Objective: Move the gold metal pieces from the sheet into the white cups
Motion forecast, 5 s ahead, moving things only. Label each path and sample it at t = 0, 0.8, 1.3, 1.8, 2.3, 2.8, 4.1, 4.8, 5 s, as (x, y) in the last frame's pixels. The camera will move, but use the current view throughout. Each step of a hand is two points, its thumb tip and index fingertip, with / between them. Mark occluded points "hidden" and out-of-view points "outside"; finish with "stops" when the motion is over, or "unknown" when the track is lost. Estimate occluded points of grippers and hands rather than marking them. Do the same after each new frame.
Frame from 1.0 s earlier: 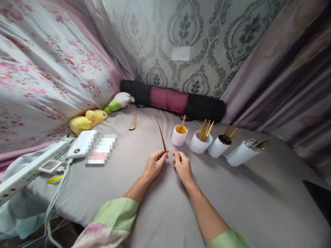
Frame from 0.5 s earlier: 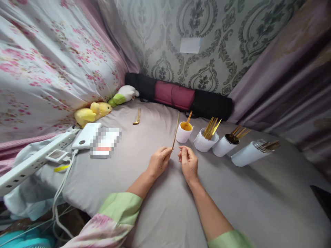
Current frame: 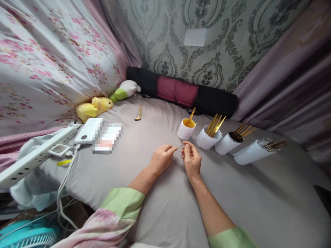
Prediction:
long gold metal utensil: (185, 145) (184, 147) (189, 144) (190, 144) (190, 144) (191, 144) (194, 143) stops
left hand: (173, 153)/(178, 149) (174, 153)/(178, 151) (175, 154)/(178, 150) (178, 156)/(180, 153) (180, 157)/(181, 153) (179, 158)/(181, 153) (181, 160)/(184, 157) stops
right hand: (187, 146)/(184, 143) (185, 146)/(183, 144) (187, 146)/(184, 144) (189, 145)/(185, 144) (190, 145)/(185, 144) (190, 146)/(186, 145) (201, 137)/(195, 138) (208, 127)/(203, 130) (209, 126)/(204, 129)

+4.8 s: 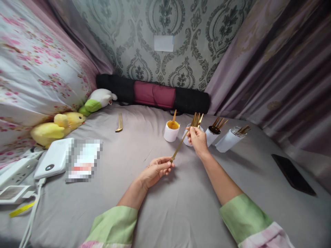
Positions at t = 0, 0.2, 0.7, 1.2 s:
long gold metal utensil: (180, 144) (181, 143) (181, 143) (187, 127)
left hand: (172, 164)/(174, 159) (172, 164)/(174, 160) (171, 163)/(172, 158) (166, 157)/(169, 154)
right hand: (191, 126)/(187, 129) (191, 125)/(187, 129) (191, 124)/(189, 129) (203, 106)/(200, 111)

